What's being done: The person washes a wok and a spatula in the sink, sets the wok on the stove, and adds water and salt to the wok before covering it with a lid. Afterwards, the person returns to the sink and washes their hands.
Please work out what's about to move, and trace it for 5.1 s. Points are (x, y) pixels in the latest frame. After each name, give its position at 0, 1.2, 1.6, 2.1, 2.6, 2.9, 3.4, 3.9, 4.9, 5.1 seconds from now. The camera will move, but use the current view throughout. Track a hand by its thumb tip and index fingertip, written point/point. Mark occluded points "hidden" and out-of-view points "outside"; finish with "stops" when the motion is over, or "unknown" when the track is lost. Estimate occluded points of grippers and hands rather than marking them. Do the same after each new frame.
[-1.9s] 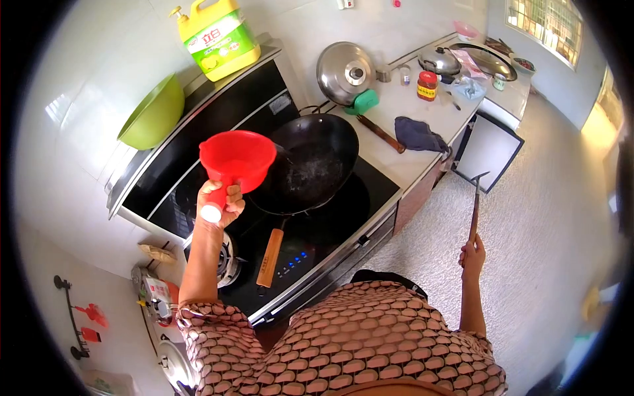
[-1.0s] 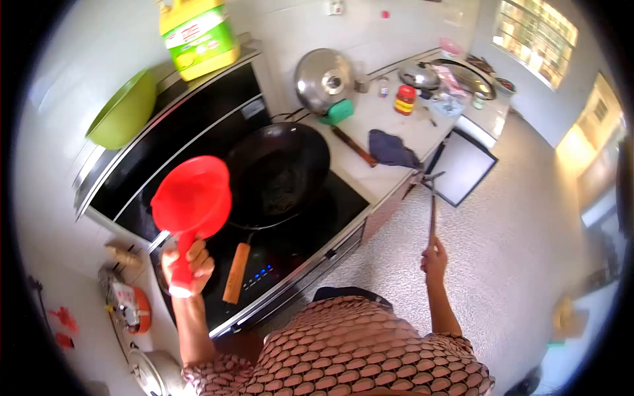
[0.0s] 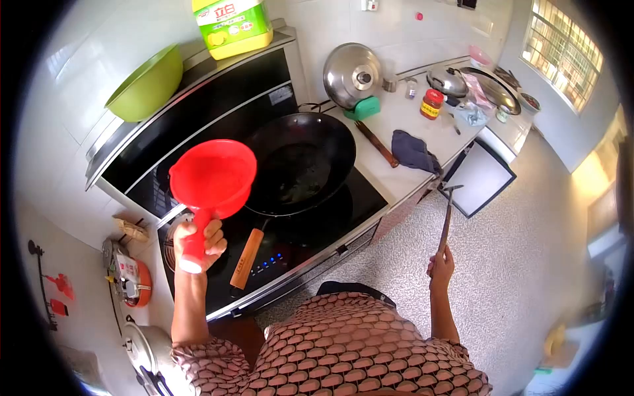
red plastic water scoop: (212, 183) (184, 204) (178, 315) (198, 394) outside outside outside stops
metal spatula with wooden handle: (446, 228) (443, 171) (385, 131) (340, 168) (307, 273) (307, 308) (320, 296) (381, 291) (438, 145) (425, 135)
left hand: (191, 226)/(216, 214) (182, 267)/(201, 239) (214, 372)/(212, 343) outside outside outside outside (280, 395)/(286, 394) (243, 269)/(238, 259) (232, 263)/(224, 250)
right hand: (438, 255)/(444, 244) (442, 214)/(446, 199) (404, 190)/(404, 165) (373, 219)/(366, 196) (338, 303)/(332, 280) (338, 327)/(332, 317) (348, 331)/(343, 298) (391, 334)/(396, 302) (443, 195)/(447, 174) (434, 189)/(437, 169)

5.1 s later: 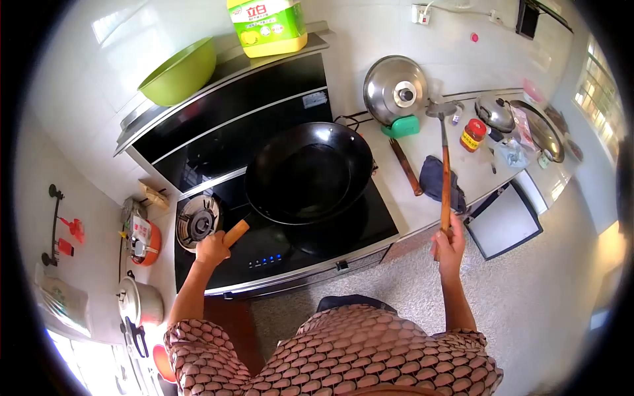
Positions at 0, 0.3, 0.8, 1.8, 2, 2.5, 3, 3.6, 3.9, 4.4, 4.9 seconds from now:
metal spatula with wooden handle: (446, 173) (434, 187) (442, 237) (412, 267) (400, 254) (417, 194) (405, 172) (402, 180) (400, 186) (398, 190) (388, 217)
left hand: (227, 253)/(224, 240) (215, 240)/(214, 227) (217, 241)/(215, 228) (219, 238)/(215, 224) (216, 237)/(212, 227) (274, 280)/(273, 273) (326, 305)/(323, 299) (341, 306)/(339, 300) (325, 310)/(322, 304) (197, 280)/(194, 277) (154, 248)/(154, 248)
right hand: (440, 235)/(450, 213) (430, 257)/(443, 233) (421, 278)/(439, 261) (402, 297)/(416, 281) (396, 290)/(406, 274) (418, 243)/(422, 227) (416, 224)/(417, 208) (409, 220)/(410, 207) (412, 222)/(415, 207) (415, 223)/(416, 211) (341, 270)/(339, 259)

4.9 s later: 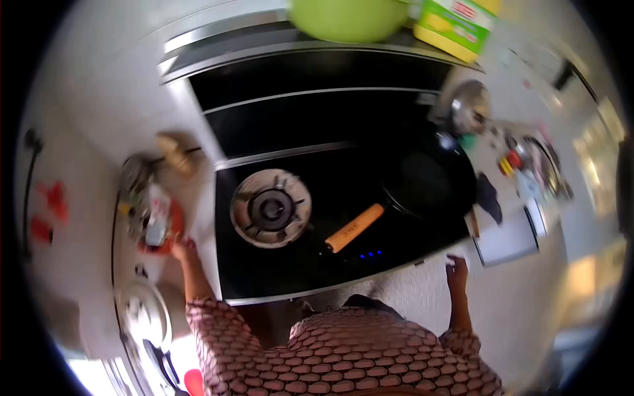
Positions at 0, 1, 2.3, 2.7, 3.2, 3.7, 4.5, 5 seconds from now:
salt container with white flip lid: (156, 232) (148, 231) (237, 287) (271, 317) (281, 314) (312, 277) (411, 214) (414, 204)
small metal spoon: hidden hidden (261, 283) (287, 304) (287, 300) (319, 275) (434, 196) (455, 159)
left hand: (179, 232)/(178, 232) (161, 232)/(157, 232) (201, 272)/(213, 284) (235, 310)/(246, 307) (249, 307)/(256, 305) (271, 266)/(278, 266) (372, 184)/(379, 191) (369, 185)/(376, 184)
right hand: (450, 267)/(450, 257) (442, 284)/(441, 278) (422, 283)/(417, 276) (319, 329)/(311, 286) (302, 319)/(293, 311) (335, 268)/(329, 267) (464, 189)/(455, 188) (475, 153)/(468, 154)

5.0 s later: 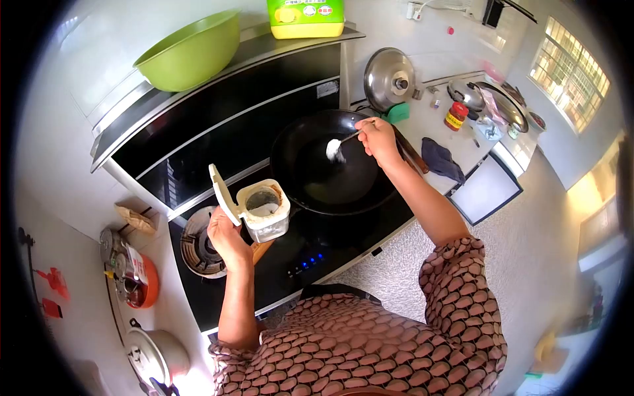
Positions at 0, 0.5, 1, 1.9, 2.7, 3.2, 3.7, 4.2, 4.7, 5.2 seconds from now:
salt container with white flip lid: (263, 211) (248, 228) (243, 232) (271, 219) (283, 214) (285, 217) (288, 216) (271, 225) (256, 239) (133, 305)
small metal spoon: (344, 141) (356, 135) (366, 148) (370, 137) (332, 159) (292, 214) (329, 167) (344, 145) (268, 222) hidden
left hand: (224, 206)/(233, 202) (206, 226)/(214, 219) (206, 232)/(214, 226) (227, 207)/(240, 207) (242, 202)/(257, 208) (248, 203)/(258, 221) (252, 202)/(262, 210) (230, 217)/(244, 221) (218, 235)/(228, 232) (126, 319)/(130, 313)
right hand: (364, 124)/(358, 128) (368, 119)/(364, 124) (378, 132)/(374, 136) (390, 137)/(384, 134) (369, 143)/(356, 145) (301, 201)/(295, 205) (360, 151)/(350, 152) (362, 131)/(356, 134) (266, 222)/(258, 192) (313, 228)/(308, 207)

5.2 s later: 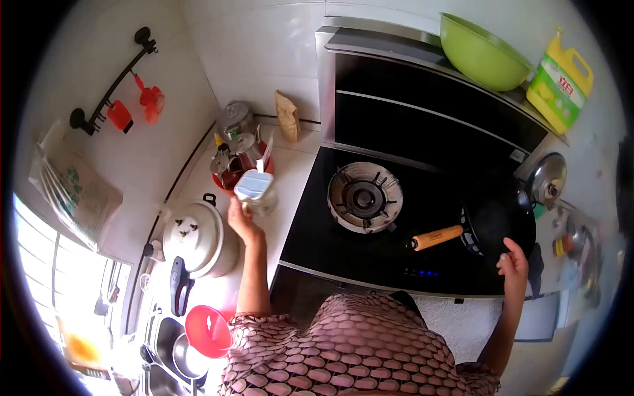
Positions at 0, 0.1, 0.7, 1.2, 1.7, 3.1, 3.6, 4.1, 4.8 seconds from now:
salt container with white flip lid: (256, 192) (231, 184) (238, 166) (244, 174) hidden hidden hidden hidden hidden
left hand: (233, 198)/(242, 196) (214, 189)/(220, 185) (236, 172)/(234, 171) (249, 180)/(245, 183) (354, 239)/(351, 232) (582, 324)/(583, 323) unknown
right hand: (504, 256)/(507, 240) (504, 263)/(507, 248) (510, 311)/(515, 300) (500, 320)/(505, 310) (506, 350)/(509, 340) unknown

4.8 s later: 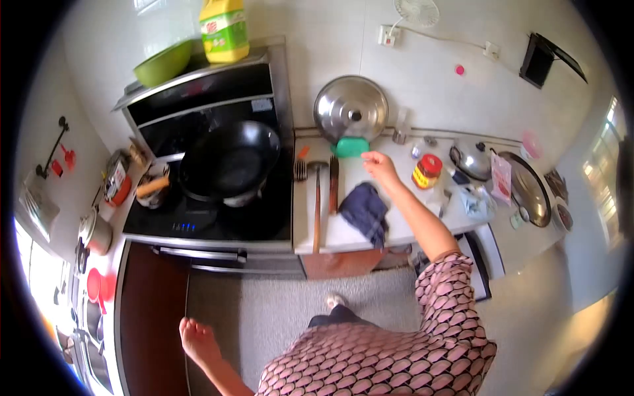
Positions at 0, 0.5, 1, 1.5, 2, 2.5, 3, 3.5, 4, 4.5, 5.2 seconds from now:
red plastic water scoop: (95, 286) (95, 286) (95, 286) (95, 286) (95, 286) (95, 286) (95, 286) (95, 286) (95, 286) (95, 286) (71, 318)
large steel wok lid: (351, 111) (349, 107) (324, 93) (215, 159) (222, 165) (219, 165) (184, 182) (184, 182) (184, 182) hidden hidden
left hand: (188, 322)/(184, 318) (213, 253)/(210, 252) (201, 256)/(198, 255) (135, 341)/(132, 339) (142, 362)/(140, 362) (137, 345)/(135, 345) (145, 376)/(144, 375) unknown
right hand: (364, 165)/(361, 158) (351, 116)/(356, 116) (349, 102)/(353, 93) (211, 135)/(212, 125) (217, 147)/(219, 141) (215, 150)/(213, 134) (134, 256)/(121, 249) (108, 332)/(101, 326) (109, 307)/(106, 302) (98, 301)/(104, 301) (71, 336)/(75, 337)

